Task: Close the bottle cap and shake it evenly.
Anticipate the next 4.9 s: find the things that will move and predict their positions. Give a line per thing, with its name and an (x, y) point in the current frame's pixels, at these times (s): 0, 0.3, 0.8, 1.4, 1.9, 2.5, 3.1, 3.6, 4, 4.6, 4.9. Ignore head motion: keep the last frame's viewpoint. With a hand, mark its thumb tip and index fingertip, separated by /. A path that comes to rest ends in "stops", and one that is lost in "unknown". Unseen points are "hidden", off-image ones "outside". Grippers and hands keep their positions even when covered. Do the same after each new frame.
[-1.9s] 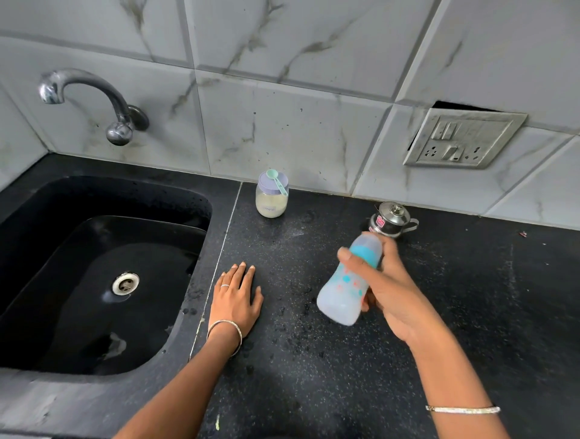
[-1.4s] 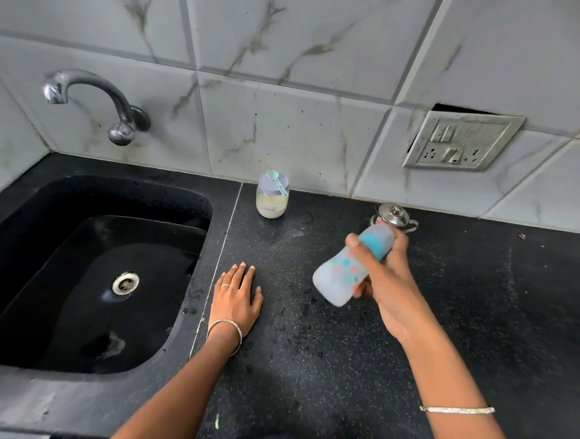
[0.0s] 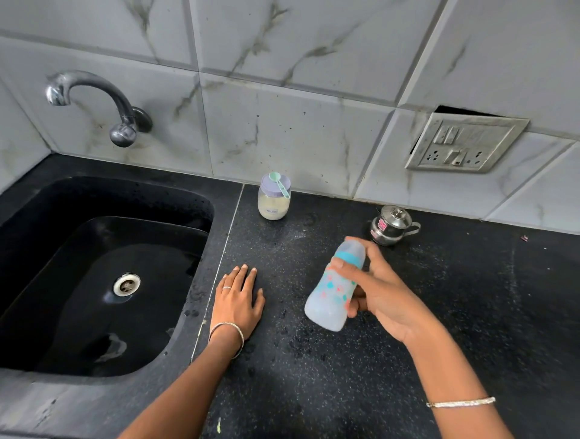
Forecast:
baby bottle with blue collar: (336, 285) (338, 282) (360, 266) (355, 268) (349, 269) (354, 265) (359, 257) (346, 273) (354, 258) (329, 276) (328, 286)
right hand: (332, 258)/(344, 239) (337, 257)/(346, 242) (359, 242)/(372, 235) (354, 243)/(367, 232) (349, 242)/(363, 219) (356, 237)/(369, 221) (362, 234)/(375, 224) (347, 242)/(358, 229) (358, 233)/(373, 222) (345, 258)/(334, 256) (347, 260)/(319, 256)

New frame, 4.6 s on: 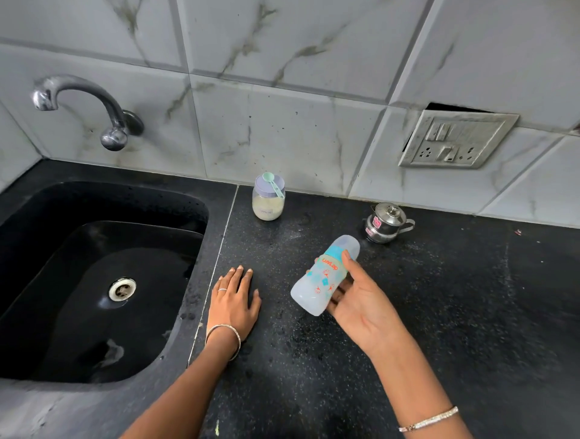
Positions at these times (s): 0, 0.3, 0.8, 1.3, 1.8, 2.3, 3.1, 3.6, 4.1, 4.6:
baby bottle with blue collar: (324, 275) (323, 285) (328, 284) (323, 281) (343, 269) (331, 289) (347, 258) (333, 282) (351, 255) (334, 273)
right hand: (340, 257)/(329, 255) (341, 259)/(313, 256) (336, 272)/(302, 257) (323, 271)/(327, 232) (343, 252)/(363, 227) (330, 272)/(340, 233) (349, 247)/(366, 223) (334, 265)/(343, 236) (354, 246)/(369, 225) (341, 256)/(355, 235)

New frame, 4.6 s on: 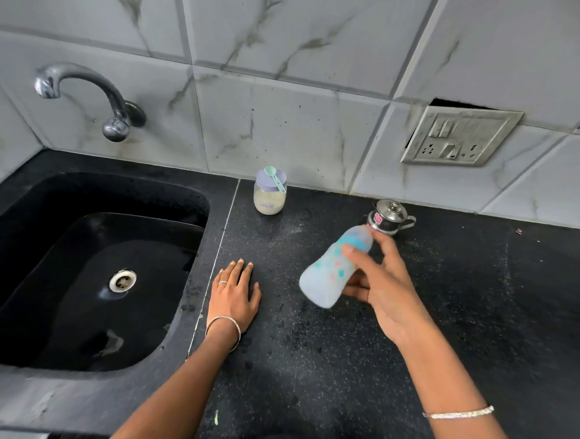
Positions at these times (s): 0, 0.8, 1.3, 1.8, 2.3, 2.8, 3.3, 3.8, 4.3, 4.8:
baby bottle with blue collar: (335, 266) (321, 279) (344, 276) (348, 266) (339, 226) (327, 236) (311, 234) (321, 240) (346, 214) (338, 204)
left hand: (255, 286)/(247, 268) (256, 285)/(247, 266) (255, 271)/(257, 260) (340, 202)/(352, 221) (363, 148)/(311, 159) (331, 119)/(322, 142) (291, 148)/(319, 172) (278, 195)/(281, 204) (274, 207)/(274, 208) (278, 212)/(279, 212)
right hand: (343, 250)/(356, 229) (324, 266)/(333, 235) (353, 258)/(319, 259) (349, 252)/(311, 249) (369, 254)/(313, 241) (347, 250)/(281, 246) (315, 264)/(303, 234) (305, 256)/(317, 244) (330, 220)/(354, 212) (322, 210)/(346, 205)

